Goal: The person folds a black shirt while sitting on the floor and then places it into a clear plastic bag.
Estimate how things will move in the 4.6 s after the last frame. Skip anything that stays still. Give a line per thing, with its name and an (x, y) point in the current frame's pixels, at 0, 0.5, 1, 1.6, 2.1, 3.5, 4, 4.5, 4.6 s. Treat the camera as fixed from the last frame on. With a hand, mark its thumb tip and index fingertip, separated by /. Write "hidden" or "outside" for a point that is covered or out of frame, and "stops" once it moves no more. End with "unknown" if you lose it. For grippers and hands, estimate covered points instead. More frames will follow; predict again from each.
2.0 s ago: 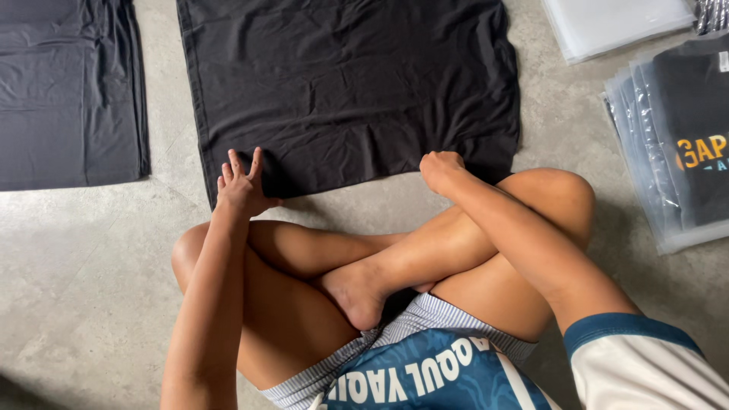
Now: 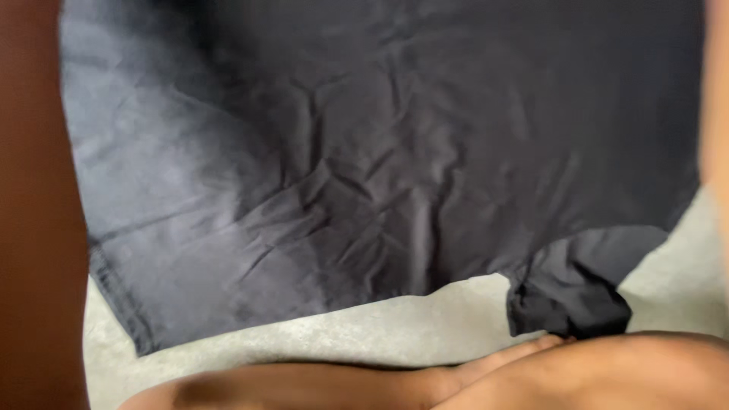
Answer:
black T-shirt: hidden hidden (372, 128) (393, 85) (392, 141) (409, 120) (391, 65) (467, 101) (453, 108)

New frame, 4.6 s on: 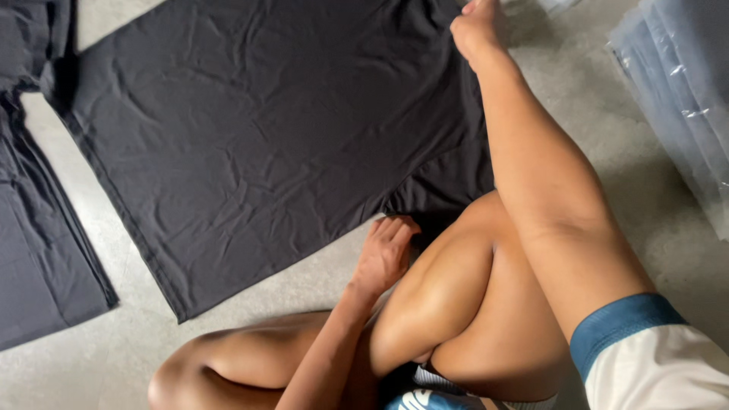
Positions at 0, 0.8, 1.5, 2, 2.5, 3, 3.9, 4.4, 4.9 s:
black T-shirt: (279, 125) (258, 135) (241, 144) (238, 180) (229, 227) (247, 137) (251, 143) (263, 154) (267, 154)
left hand: (405, 239)/(418, 233) (200, 308)/(190, 294) (187, 300)/(181, 290) (169, 331)/(175, 316) (138, 383)/(152, 371) (83, 270)/(60, 274) (152, 289)/(155, 292) (163, 311)/(160, 307) (166, 299)/(167, 312)
right hand: (462, 29)/(465, 14) (427, 194)/(461, 155) (465, 196)/(467, 191) (489, 204)/(472, 183) (522, 247)/(499, 222) unknown

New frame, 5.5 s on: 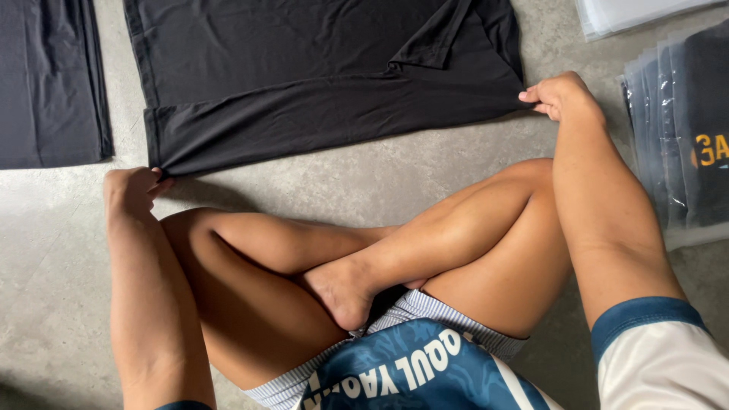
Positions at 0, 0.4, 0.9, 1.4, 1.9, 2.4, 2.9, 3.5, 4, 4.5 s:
black T-shirt: (328, 63) (325, 58) (328, 66) (325, 59) (312, 59) (307, 61) (302, 52) (312, 55) (322, 50) (332, 59)
left hand: (157, 172)/(150, 181) (165, 161)/(153, 172) (168, 164)/(156, 186) (159, 120)/(152, 109) (148, 111)/(140, 103) (269, 130)/(240, 93) (188, 117)/(144, 102) (285, 137)/(252, 97) (435, 144)/(451, 108) (447, 149)/(469, 115)
right hand: (520, 99)/(521, 93) (514, 98)/(522, 102) (511, 103)/(531, 97) (414, 75)/(408, 60) (411, 42)/(411, 18) (321, 124)/(313, 84) (330, 130)/(330, 91) (351, 135)/(351, 97) (524, 101)/(532, 102) (519, 108)/(525, 106)

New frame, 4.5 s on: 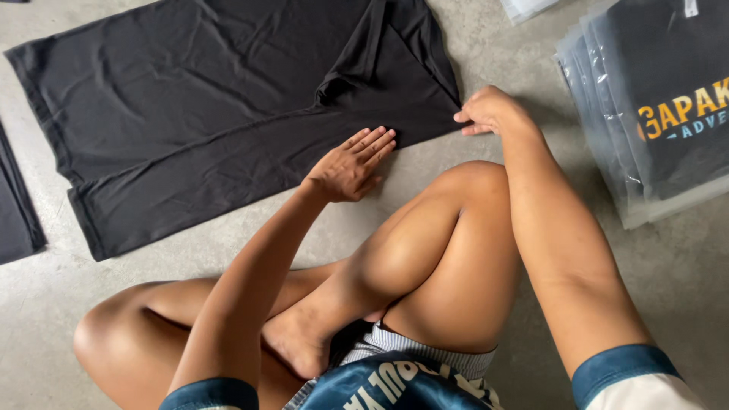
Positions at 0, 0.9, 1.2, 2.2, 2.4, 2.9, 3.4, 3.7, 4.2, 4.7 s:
black T-shirt: (245, 108) (247, 113) (248, 110) (251, 112) (260, 112) (257, 117) (254, 112) (255, 109) (241, 111) (246, 114)
left hand: (383, 178)/(397, 140) (410, 185)/(420, 149) (428, 179)/(437, 141) (373, 132)/(377, 126) (336, 111)/(345, 125) (345, 114)/(339, 126) (327, 109)/(327, 118) (339, 103)/(335, 98) (306, 110)/(299, 108) (188, 137)/(147, 104)
right hand: (454, 115)/(463, 110) (454, 87)/(471, 92) (454, 77)/(468, 78) (408, 82)/(395, 38) (375, 86)/(366, 75) (398, 96)/(403, 98) (409, 73)/(421, 58) (417, 62)/(415, 67) (415, 69)/(417, 61) (419, 71)/(415, 67)

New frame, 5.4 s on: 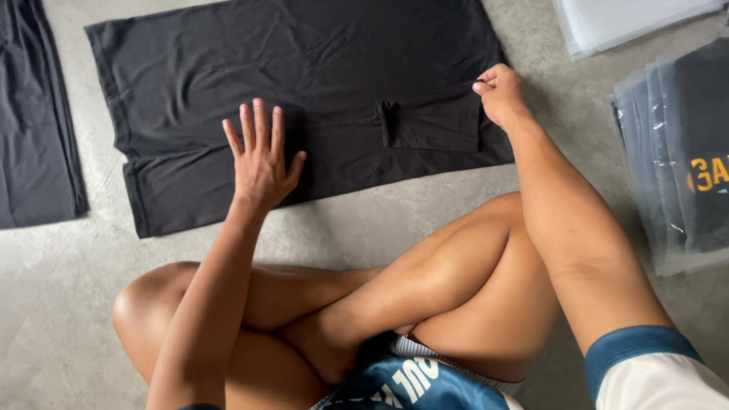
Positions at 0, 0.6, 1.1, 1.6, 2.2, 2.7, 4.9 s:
black T-shirt: (305, 105) (294, 113) (289, 111) (302, 101) (300, 97) (303, 110) (300, 113)
left hand: (309, 154)/(285, 109) (415, 138)/(409, 102) (335, 169)/(331, 133) (139, 172)/(107, 149) (148, 176)/(121, 188) (151, 217)/(120, 218) (116, 120)/(117, 106)
right hand: (475, 84)/(478, 82) (420, 119)/(436, 86) (391, 132)/(395, 91) (391, 138)/(393, 98) (393, 146)/(395, 101) (420, 167)/(435, 118) unknown

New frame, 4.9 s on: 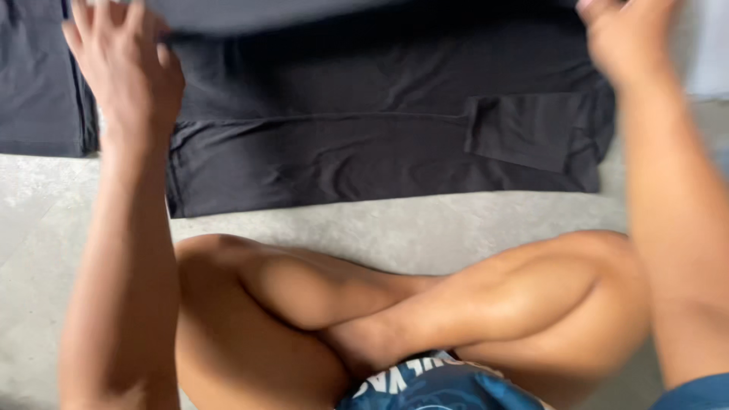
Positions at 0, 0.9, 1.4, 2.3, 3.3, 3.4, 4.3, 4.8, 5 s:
black T-shirt: (382, 97) (363, 126) (369, 136) (368, 120) (377, 116) (373, 115) (384, 118) (370, 126) (389, 121)
left hand: (153, 55)/(160, 36) (144, 118)/(157, 112) (161, 133)/(151, 120) (134, 41)/(125, 48) (273, 73)/(221, 19) (277, 78)/(237, 24) (332, 100)/(323, 74) (496, 188)/(495, 175) (525, 169)/(527, 163)

